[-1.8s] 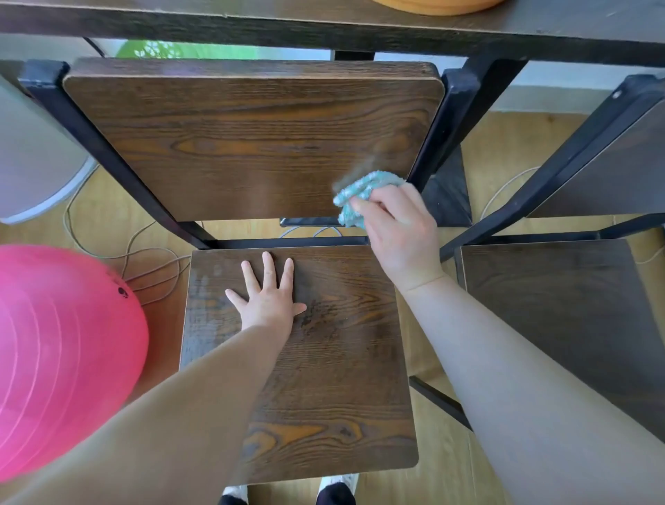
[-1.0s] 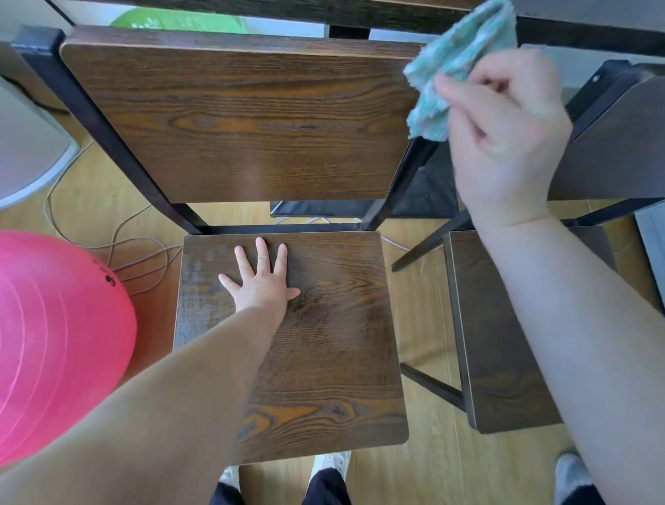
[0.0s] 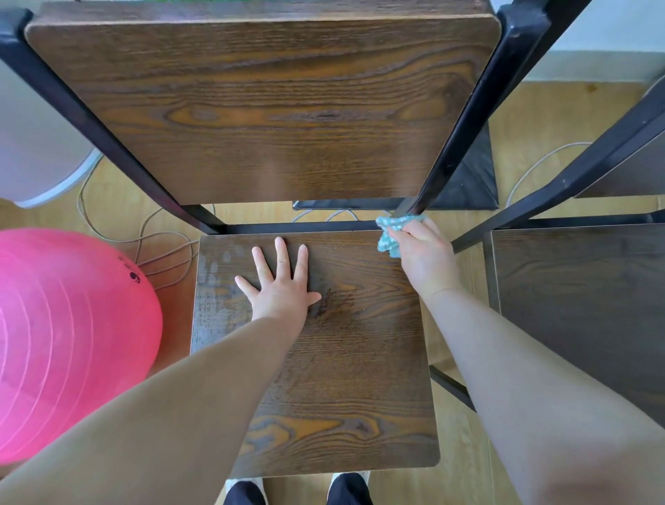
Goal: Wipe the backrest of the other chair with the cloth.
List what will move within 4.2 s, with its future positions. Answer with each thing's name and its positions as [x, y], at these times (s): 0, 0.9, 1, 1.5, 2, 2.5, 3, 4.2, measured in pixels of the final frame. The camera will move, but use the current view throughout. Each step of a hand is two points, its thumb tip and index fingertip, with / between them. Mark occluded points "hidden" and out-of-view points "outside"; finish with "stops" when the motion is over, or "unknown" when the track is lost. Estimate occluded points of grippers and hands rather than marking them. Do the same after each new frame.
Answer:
light blue cleaning cloth: [394, 232] [232, 211] [161, 192] [113, 162] [204, 232] [222, 249] [307, 230] outside
left hand: [315, 287]/[299, 243] [246, 309]/[214, 259] [241, 309]/[208, 260] [230, 310]/[199, 265] [230, 310]/[199, 266] [223, 317]/[195, 268] [231, 323]/[198, 262] [251, 305]/[214, 247]
right hand: [393, 236]/[392, 238] [251, 229]/[240, 216] [186, 213]/[175, 195] [127, 163]/[125, 153] [209, 242]/[209, 238] [235, 265]/[221, 245] [318, 243]/[306, 219] outside

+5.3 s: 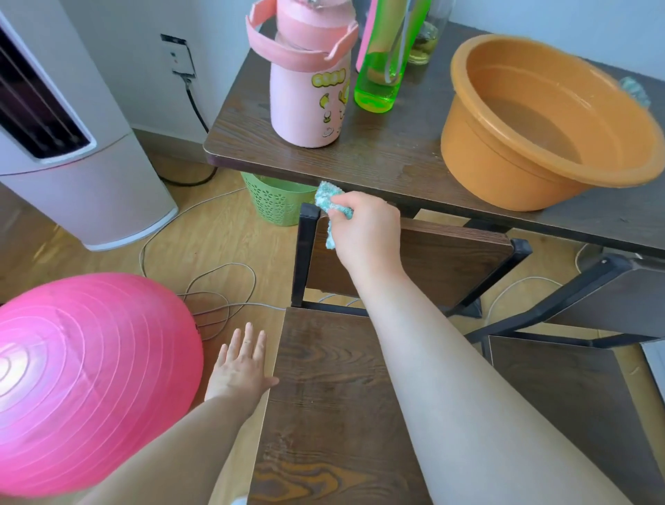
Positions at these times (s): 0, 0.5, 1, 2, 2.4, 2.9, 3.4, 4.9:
light blue cleaning cloth: [331, 206] [322, 237] [412, 322] [393, 316] [392, 316] [387, 315] [344, 310] [310, 339]
left hand: [278, 371]/[259, 325] [284, 376]/[270, 331] [313, 362]/[298, 322] [315, 380]/[298, 332] [315, 380]/[298, 332] [315, 380]/[298, 333] [314, 379]/[297, 333] [304, 382]/[286, 340]
right hand: [336, 203]/[338, 190] [334, 234]/[332, 216] [424, 321]/[419, 307] [403, 318]/[400, 315] [398, 314]/[398, 318] [391, 312]/[385, 309] [349, 308]/[342, 306] [319, 338]/[309, 333]

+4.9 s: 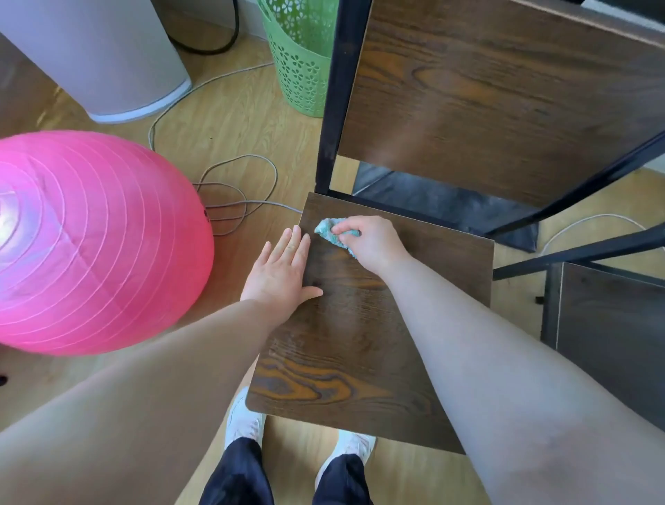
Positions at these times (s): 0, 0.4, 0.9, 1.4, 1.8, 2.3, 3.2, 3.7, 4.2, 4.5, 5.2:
light blue cleaning cloth: [335, 232] [327, 241] [314, 202] [296, 261] [283, 324] [383, 252] [331, 294] [323, 297] [325, 249] [296, 290] [337, 334]
left hand: [322, 282]/[305, 230] [298, 287]/[282, 238] [269, 281]/[254, 235] [265, 282]/[251, 244] [268, 285]/[255, 246] [273, 289]/[262, 254] [270, 293]/[257, 254] [255, 302]/[242, 265] [251, 301]/[242, 265] [247, 306]/[236, 269] [269, 313]/[261, 274]
right hand: [345, 232]/[334, 226] [340, 243]/[329, 236] [320, 211]/[319, 199] [305, 269]/[304, 268] [290, 327]/[280, 321] [388, 255]/[389, 238] [342, 307]/[331, 293] [331, 303]/[325, 286] [331, 252]/[325, 237] [303, 296]/[293, 282] [348, 341]/[340, 322]

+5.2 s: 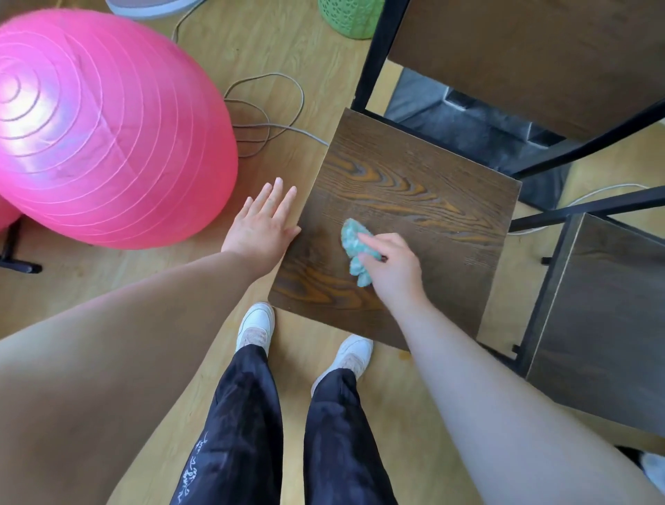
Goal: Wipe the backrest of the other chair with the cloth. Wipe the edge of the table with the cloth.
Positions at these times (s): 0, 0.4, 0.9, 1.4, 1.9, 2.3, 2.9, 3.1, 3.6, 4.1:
light blue cleaning cloth: [356, 248] [488, 237] [423, 238] [326, 281] [290, 298] [269, 303] [263, 303] [234, 313] [301, 261] outside
left hand: [294, 221]/[289, 183] [310, 218]/[306, 180] [297, 219]/[293, 183] [282, 227]/[278, 190] [262, 230]/[259, 192] [256, 229]/[253, 191] [247, 248]/[242, 210] [228, 248]/[220, 211] [235, 226]/[225, 175] outside
right hand: [365, 255]/[360, 238] [490, 237]/[498, 224] [428, 244]/[426, 229] [337, 292]/[324, 278] [301, 311]/[288, 293] [285, 316]/[269, 297] [276, 315]/[264, 296] [251, 323]/[237, 308] [308, 274]/[303, 251] outside

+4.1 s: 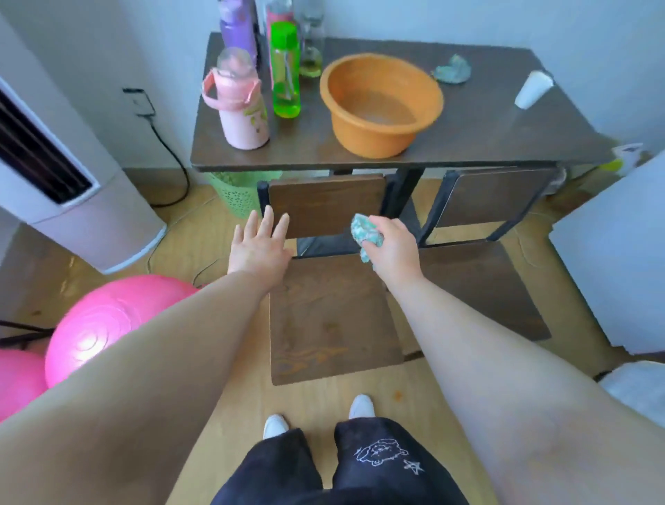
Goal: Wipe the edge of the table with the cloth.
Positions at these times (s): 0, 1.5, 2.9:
light blue cleaning cloth: [365, 233] [576, 151] [487, 118]
left hand: [289, 243]/[282, 209] [502, 154]/[486, 120] [479, 101]/[468, 81]
right hand: [365, 239]/[372, 215] [582, 153]/[585, 136] [493, 113]/[489, 108]

